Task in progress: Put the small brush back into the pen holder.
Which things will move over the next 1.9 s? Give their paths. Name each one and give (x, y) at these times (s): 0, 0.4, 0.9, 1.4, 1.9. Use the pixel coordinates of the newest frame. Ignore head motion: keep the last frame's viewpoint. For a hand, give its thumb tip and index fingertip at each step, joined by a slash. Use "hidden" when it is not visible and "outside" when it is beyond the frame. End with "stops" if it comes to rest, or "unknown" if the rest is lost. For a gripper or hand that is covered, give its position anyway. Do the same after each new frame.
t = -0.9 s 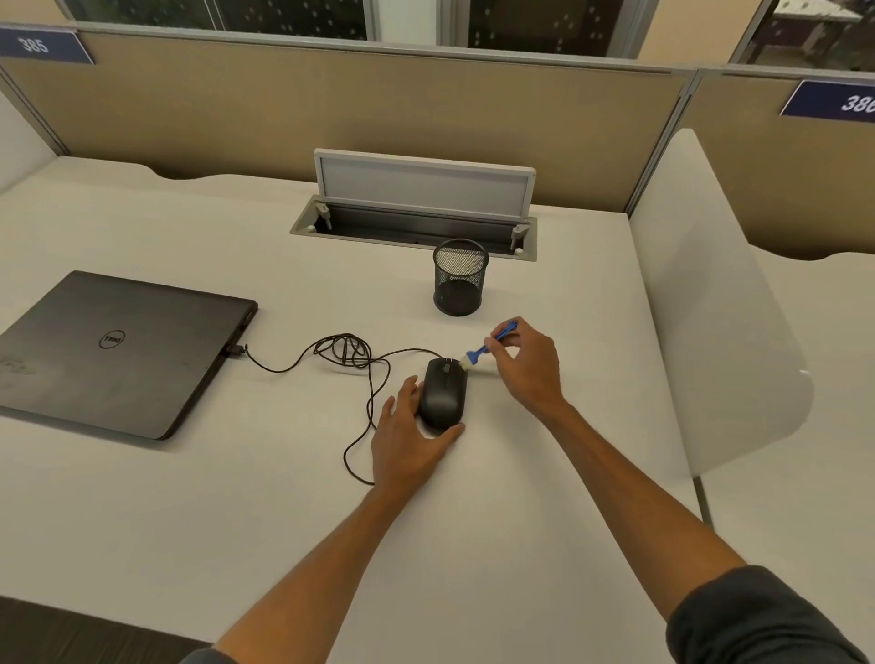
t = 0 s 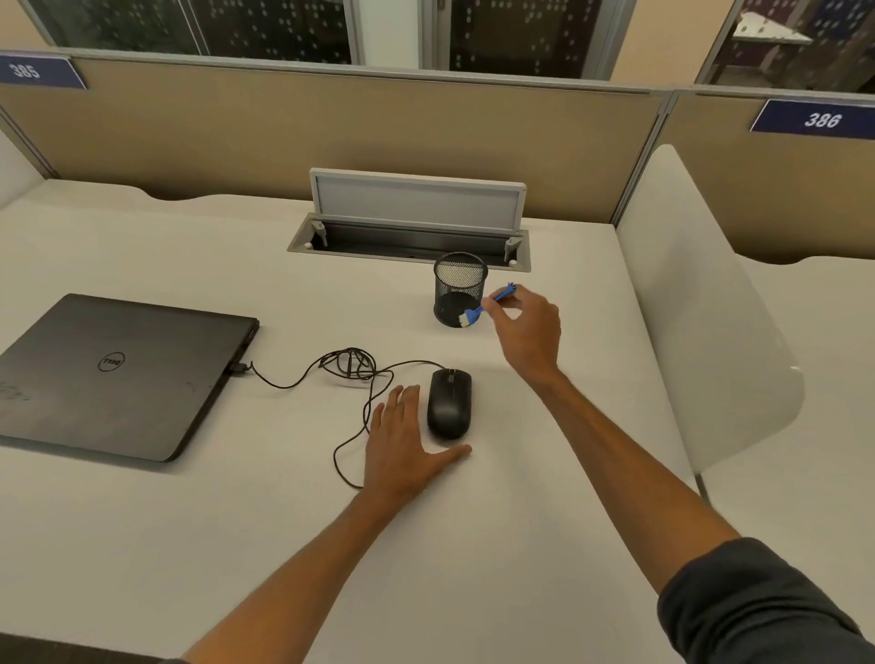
small blue brush: (487, 305) (486, 254) (459, 269) stops
left hand: (469, 445)/(414, 383) (419, 432)/(403, 391) (404, 421)/(398, 391) stops
right hand: (486, 296)/(497, 296) (482, 246)/(495, 249) (451, 254)/(468, 260) (482, 250)/(495, 252) (477, 242)/(486, 244)

